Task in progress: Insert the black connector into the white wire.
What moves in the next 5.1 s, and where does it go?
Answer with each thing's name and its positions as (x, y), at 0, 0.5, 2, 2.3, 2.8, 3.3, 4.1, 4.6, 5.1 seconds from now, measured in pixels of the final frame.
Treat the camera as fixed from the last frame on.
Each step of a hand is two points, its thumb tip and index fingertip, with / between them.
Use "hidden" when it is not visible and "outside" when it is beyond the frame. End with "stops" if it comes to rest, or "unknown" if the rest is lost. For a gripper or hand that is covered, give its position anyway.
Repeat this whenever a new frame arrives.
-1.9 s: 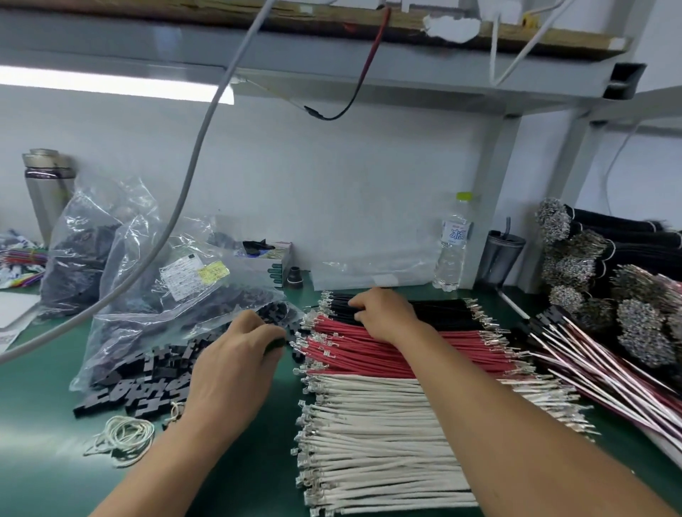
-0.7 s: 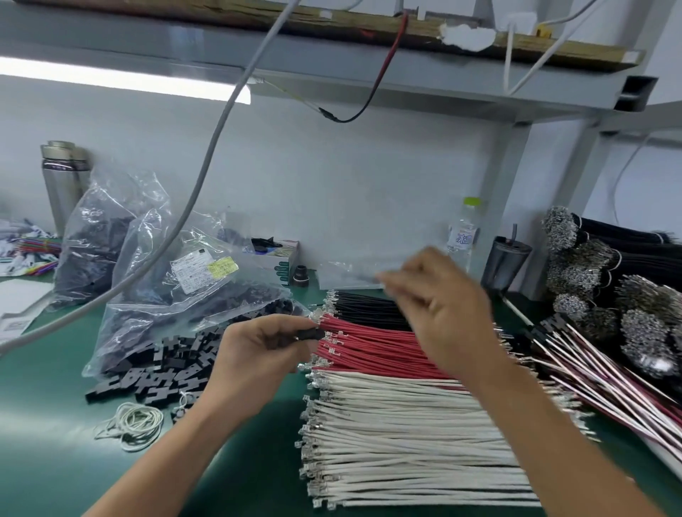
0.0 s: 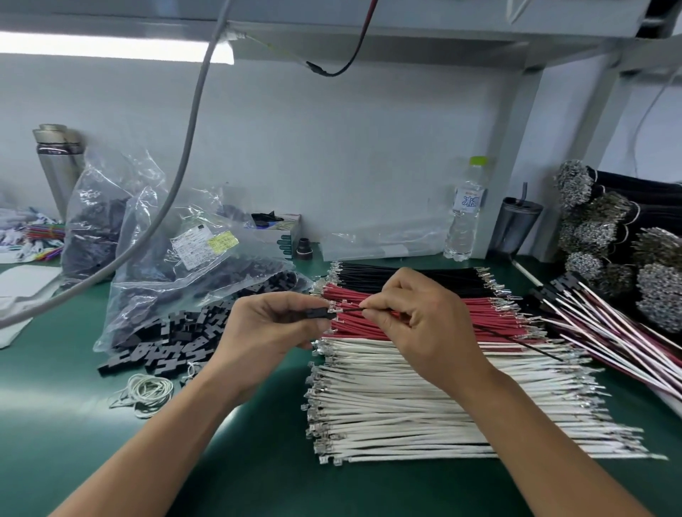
black connector housing: (317, 313) (317, 322) (302, 301) (310, 299) (298, 289) (319, 300) (319, 319) (324, 322) (327, 322)
black wire: (476, 327) (478, 333) (410, 273) (420, 274) (414, 268) (435, 274) (436, 271) (452, 308) (480, 316)
red wire: hidden hidden hidden (444, 310) (461, 317) (465, 329) (456, 338) (457, 335) (360, 326)
left hand: (329, 329)/(328, 305) (329, 336)/(332, 315) (314, 306)/(312, 295) (311, 304)/(309, 293) (296, 294)/(300, 282) (312, 301)/(324, 298) (316, 314)/(327, 317) (336, 335)/(337, 319) (339, 332)/(337, 319)
right hand: (365, 309)/(362, 304) (360, 317)/(354, 316) (364, 311)/(360, 311) (366, 308)/(360, 296) (379, 297)/(364, 291) (362, 302)/(354, 294) (361, 312)/(344, 305) (355, 315)/(355, 316) (365, 334)/(371, 329)

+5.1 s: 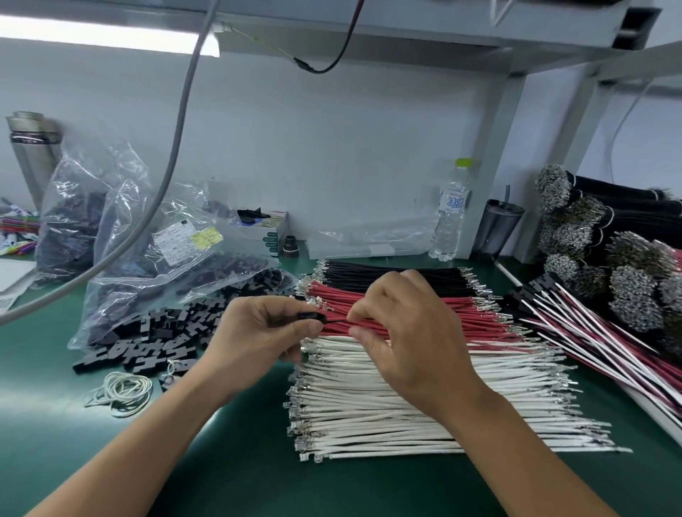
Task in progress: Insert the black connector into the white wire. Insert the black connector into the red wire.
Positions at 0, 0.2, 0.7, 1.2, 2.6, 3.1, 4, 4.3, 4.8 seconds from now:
black connector housing: (310, 318) (302, 308) (301, 306) (306, 309) (308, 326) (308, 320) hidden hidden hidden
black wire: (460, 312) (419, 308) (435, 306) (455, 308) (446, 322) (441, 321) hidden hidden hidden
red wire: (343, 322) (419, 320) (342, 314) hidden hidden hidden hidden hidden hidden
white wire: hidden hidden (466, 356) (468, 342) (452, 341) (446, 339) hidden hidden hidden
left hand: (322, 327)/(321, 315) (314, 318)/(314, 307) (309, 315)/(309, 304) (312, 321)/(314, 304) (320, 342)/(322, 324) (317, 337)/(322, 324) (260, 312)/(273, 296) (250, 304)/(266, 290) (271, 323)/(270, 327)
right hand: (348, 330)/(354, 325) (332, 382)/(343, 378) (355, 327)/(353, 333) (352, 323)/(355, 326) (339, 326)/(346, 332) (335, 321)/(342, 323) outside/(676, 357) (650, 359)/(635, 352) (353, 279)/(345, 267)

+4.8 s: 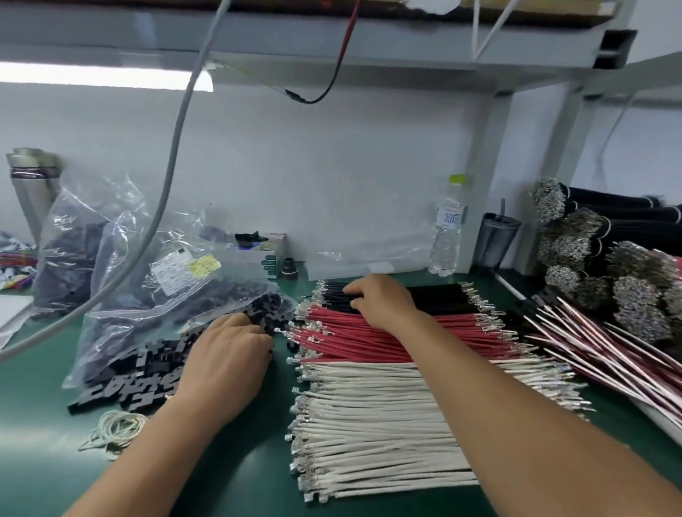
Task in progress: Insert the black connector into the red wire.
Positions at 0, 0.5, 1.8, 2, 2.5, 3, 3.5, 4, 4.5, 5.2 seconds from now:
black connector housing: hidden (263, 344) (294, 344) (295, 343) (301, 348) (284, 321) (278, 320) (297, 327) (299, 334) (299, 337)
black wire: hidden (444, 291) (452, 344) (451, 344) (438, 353) (416, 294) (397, 294) (413, 300) (406, 292) (409, 288)
left hand: (270, 352)/(270, 356) (282, 349)/(273, 342) (312, 357)/(313, 335) (311, 360)/(312, 335) (317, 359)/(318, 339) (298, 328)/(295, 312) (287, 323)/(288, 313) (290, 328)/(301, 321) (292, 334)/(307, 328) (294, 335)/(309, 331)
right hand: (352, 302)/(344, 289) (364, 267)/(360, 269) (344, 337)/(341, 331) (342, 339)/(339, 334) (332, 345)/(330, 341) (346, 321)/(343, 314) (341, 335)/(337, 330) (338, 333)/(346, 342) (338, 335)/(339, 337) (338, 332)/(339, 333)

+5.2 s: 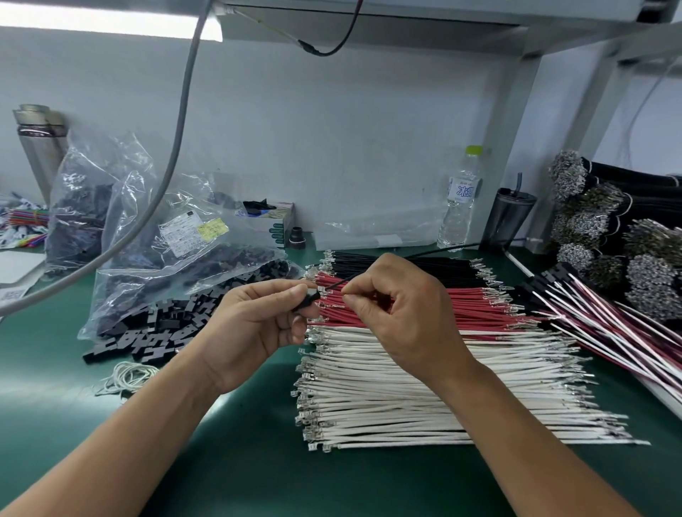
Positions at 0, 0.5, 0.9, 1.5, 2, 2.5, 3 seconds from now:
black wire: (421, 254) (445, 296) (466, 331) (458, 335) (399, 280) (439, 280) hidden
red wire: (458, 309) (465, 298) (444, 331) (458, 341) (393, 283) (344, 293) (341, 296)
white wire: hidden hidden hidden hidden (448, 332) (468, 331) (470, 326)
left hand: (303, 296)/(317, 294) (301, 293)/(319, 295) (308, 295)/(324, 301) (326, 318)/(326, 304) (310, 300)/(310, 294) (316, 306)/(314, 295) (318, 310)/(318, 297)
right hand: (347, 295)/(347, 296) (346, 297)/(346, 298) (337, 304)/(339, 305) (338, 307)/(344, 310) (337, 336)/(338, 328) (364, 298)/(361, 300) (355, 297)/(357, 298)

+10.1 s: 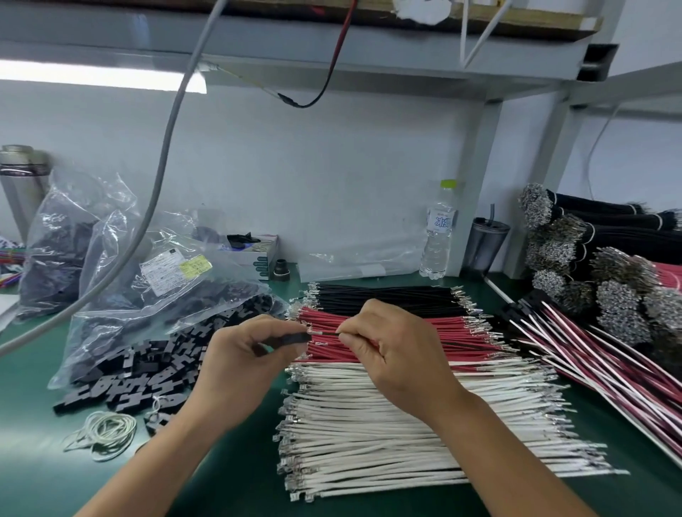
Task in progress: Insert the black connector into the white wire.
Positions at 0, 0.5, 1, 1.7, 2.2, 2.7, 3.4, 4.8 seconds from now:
black connector housing: (288, 340) (295, 352) (292, 350) (296, 343) (276, 321) (298, 330) (300, 344) (284, 341)
black wire: (328, 334) (327, 348) (318, 347) (323, 340) (381, 297) (408, 307) (317, 337) (387, 336)
red wire: hidden hidden hidden hidden (429, 347) (438, 347) (439, 354) (393, 345)
left hand: (303, 349)/(307, 329) (311, 359)/(320, 343) (312, 358)/(317, 343) (314, 351)/(316, 333) (286, 328)/(287, 314) (294, 331)/(304, 326) (298, 336)/(311, 338) (301, 351)/(300, 336)
right hand: (343, 330)/(341, 338) (335, 342)/(335, 354) (322, 335)/(331, 343) (327, 329)/(335, 337) (339, 337)/(340, 340) (341, 326)/(335, 326) (344, 331)/(334, 327) (307, 413)/(318, 411)

